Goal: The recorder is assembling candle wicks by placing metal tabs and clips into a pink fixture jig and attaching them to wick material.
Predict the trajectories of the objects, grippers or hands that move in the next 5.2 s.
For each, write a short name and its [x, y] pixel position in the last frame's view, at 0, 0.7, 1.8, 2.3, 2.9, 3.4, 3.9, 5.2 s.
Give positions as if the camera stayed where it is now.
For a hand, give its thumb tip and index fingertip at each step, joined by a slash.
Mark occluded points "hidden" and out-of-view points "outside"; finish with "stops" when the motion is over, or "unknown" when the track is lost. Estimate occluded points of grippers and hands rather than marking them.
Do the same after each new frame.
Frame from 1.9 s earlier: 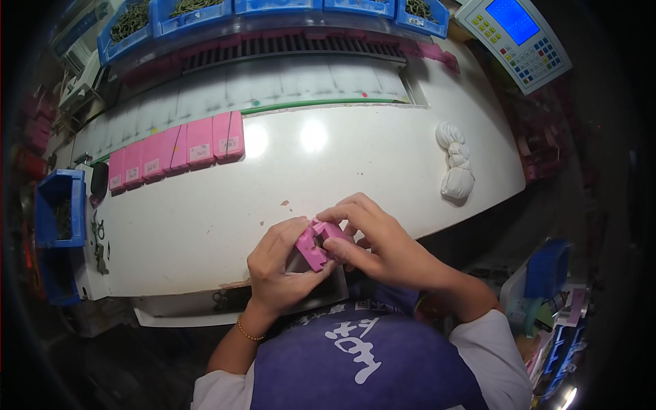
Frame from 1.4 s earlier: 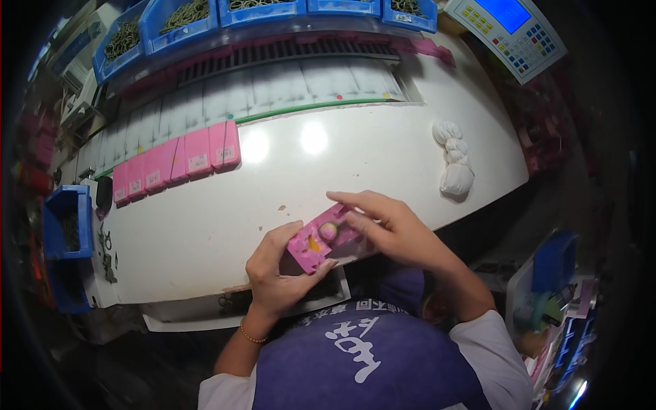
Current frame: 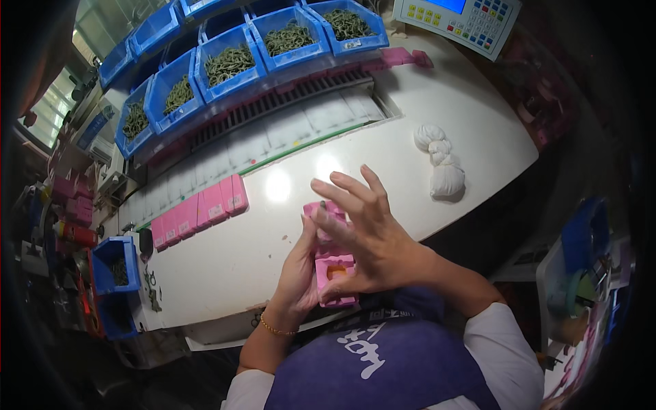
thick pink rubber mold: [332, 256] [345, 251] [350, 243] [350, 245] [355, 241] [355, 241] [354, 237] [338, 231]
large green wax ring: hidden [344, 224] [352, 214] [349, 220] [350, 215] [349, 212] [349, 212] [365, 178]
white knotted cloth pouch: [441, 162] [441, 162] [441, 162] [441, 162] [441, 162] [441, 162] [441, 162] [414, 151]
left hand: [303, 216]/[344, 210] [326, 211]/[353, 222] [334, 204]/[356, 223] [332, 210]/[356, 225] [331, 208]/[358, 219] [332, 206]/[359, 216] [327, 206]/[358, 227] [318, 200]/[345, 211]
right hand: [324, 293]/[308, 205] [358, 242]/[357, 216] [365, 231]/[381, 236] [367, 234]/[368, 226] [361, 230]/[360, 220] [362, 229]/[361, 219] [348, 227]/[350, 201] [429, 180]/[415, 157]

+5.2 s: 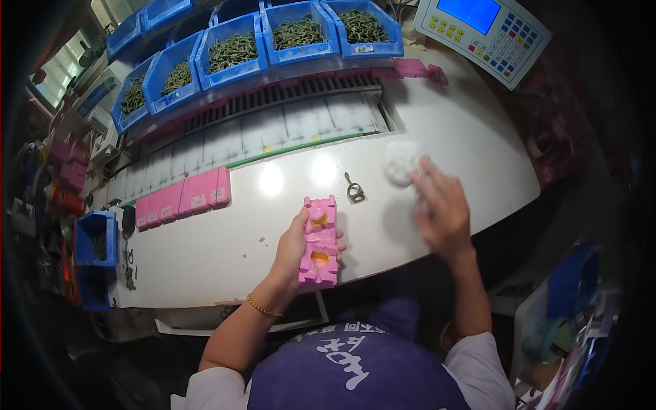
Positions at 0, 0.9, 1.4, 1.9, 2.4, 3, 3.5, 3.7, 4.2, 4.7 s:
thick pink rubber mold: [320, 241] [341, 247] [360, 241] [446, 244] [548, 257] [341, 222] [259, 249] [209, 217] [227, 112] [179, 149]
large green wax ring: [355, 193] [355, 193] [355, 193] [355, 193] [355, 193] [355, 193] [362, 192] [356, 199] [368, 199] [312, 243]
white knotted cloth pouch: [412, 172] [374, 226] [362, 244] [446, 207] stops
left hand: [304, 206]/[331, 221] [293, 194]/[324, 214] [293, 192]/[322, 207] [297, 205]/[329, 208] [352, 279]/[345, 222] [296, 242]/[282, 214] [274, 248]/[251, 216] [247, 215]/[222, 193] [237, 123]/[218, 118] [309, 258]/[308, 233]
right hand: [424, 204]/[412, 178] [377, 255]/[358, 226] [380, 262]/[361, 237] [346, 271]/[366, 190] [356, 265]/[357, 221] [377, 239]/[373, 212] [367, 189]/[352, 184] [371, 201]/[367, 196] [378, 207]/[379, 202] [331, 250]/[333, 242]

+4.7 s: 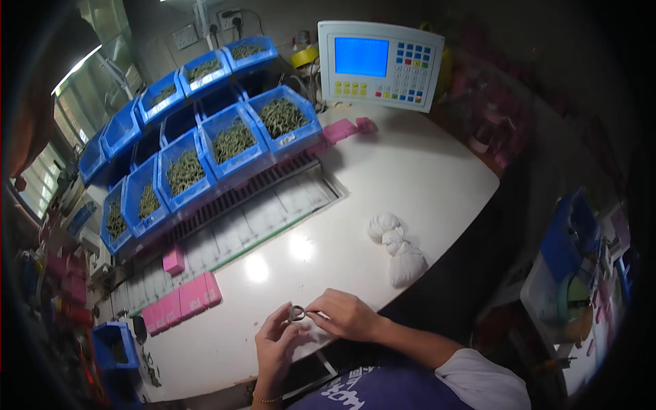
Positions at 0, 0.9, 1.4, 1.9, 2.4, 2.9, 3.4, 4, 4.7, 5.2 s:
large green wax ring: [296, 313] [304, 320] [306, 317] [301, 317] [290, 318] [291, 326] [295, 332] [300, 327] stops
left hand: [298, 325]/[292, 306] [301, 326]/[303, 308] [304, 324]/[304, 307] [288, 318]/[305, 308] [270, 315]/[300, 311] [287, 335]/[292, 314] [295, 332]/[296, 314] [303, 335]/[302, 314] [308, 340]/[297, 319] [308, 341]/[297, 321]
right hand: [314, 314]/[312, 307] [321, 322]/[321, 316] [320, 318]/[323, 314] [321, 318]/[322, 315] [322, 366]/[323, 363] [323, 325]/[320, 328] [309, 338]/[305, 331] [319, 338]/[309, 331] [318, 329]/[309, 316] [317, 329]/[309, 315]

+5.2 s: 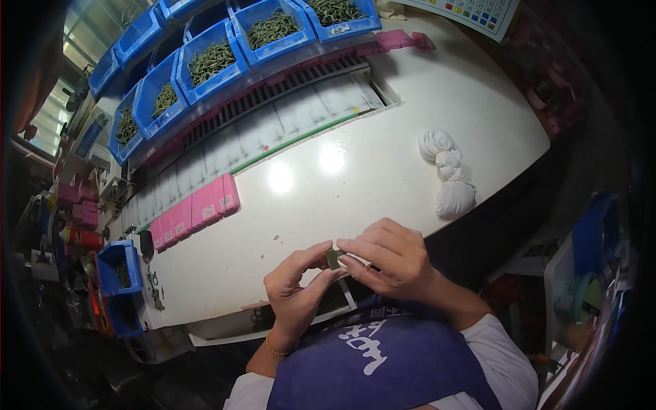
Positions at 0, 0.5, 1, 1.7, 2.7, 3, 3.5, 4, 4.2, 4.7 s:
large green wax ring: [334, 259] [338, 261] [335, 254] [333, 255] [334, 259] [335, 254] [333, 240] [265, 211] [223, 128] hidden
left hand: [333, 269]/[326, 244] [335, 269]/[328, 245] [336, 267]/[323, 236] [338, 271]/[327, 237] [340, 275]/[324, 238] [337, 265]/[332, 238] [336, 256]/[318, 217] [269, 218]/[258, 198] [224, 139]/[223, 125] outside
right hand: [349, 257]/[344, 239] [355, 255]/[346, 237] [351, 260]/[345, 248] [352, 260]/[344, 249] [349, 254]/[348, 240] [351, 249]/[349, 238] [368, 221]/[357, 204] [351, 223]/[343, 214] [344, 218]/[336, 211] [340, 229]/[331, 222]

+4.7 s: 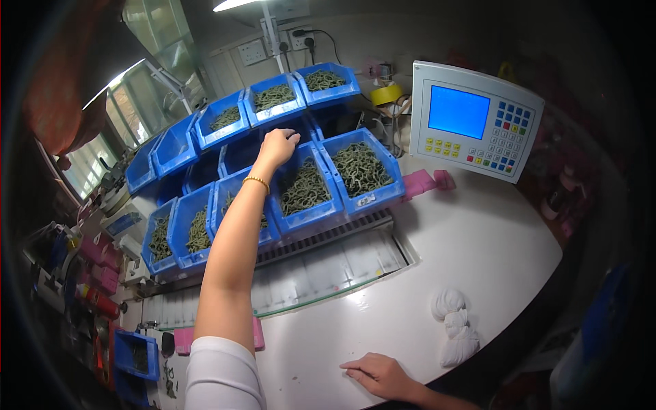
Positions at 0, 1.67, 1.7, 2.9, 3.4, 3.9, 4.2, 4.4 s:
flat pink labeled mold: [256, 333] [354, 349] [346, 365] [350, 397] [351, 392] [335, 377] [333, 384] [334, 383]
flat pink labeled mold: [183, 341] [252, 340] stops
thin rubber bands: hidden hidden hidden [345, 391] [356, 387] [384, 345] stops
left hand: [297, 136]/[291, 131] [261, 355]/[253, 340] [275, 364]/[272, 348] [352, 383]/[351, 384] [346, 392]/[349, 379] [334, 381]/[338, 369] [342, 385]/[333, 368] [345, 383]/[330, 366]
right hand: [350, 373]/[343, 366] [346, 360]/[353, 321] [342, 374]/[345, 337] outside/[357, 382] [363, 377]/[357, 378] [386, 335]/[396, 330] [344, 387]/[342, 371] [337, 391]/[331, 371]

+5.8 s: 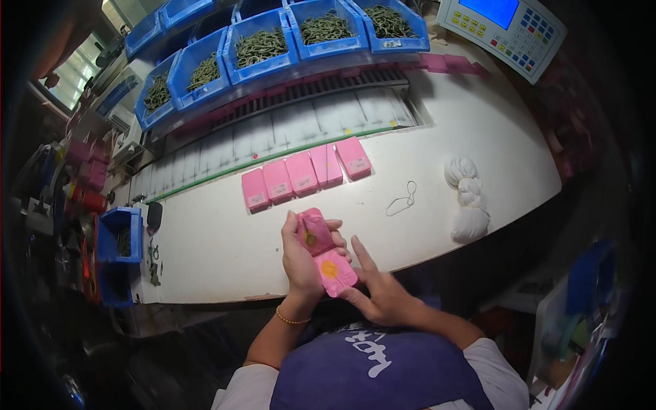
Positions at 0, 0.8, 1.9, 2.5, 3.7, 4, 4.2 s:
white knotted cloth pouch: [467, 199] [467, 199] [366, 272] [459, 193] stops
flat pink labeled mold: [325, 253] [339, 261] [350, 239] [348, 250] [371, 267] [364, 265] [362, 265]
small green wax piece with stem: [309, 235] [369, 209] [370, 200] stops
left hand: [285, 213]/[333, 220] [318, 218]/[354, 227] [325, 217]/[355, 219] [320, 224]/[352, 217] [367, 277]/[368, 258] [357, 271]/[364, 254] [356, 270]/[365, 252]
right hand: [345, 289]/[352, 237] [383, 213]/[383, 199] [398, 281]/[375, 263] [369, 280]/[365, 221] [379, 278]/[374, 255] [386, 273]/[382, 254] [389, 272]/[388, 261]

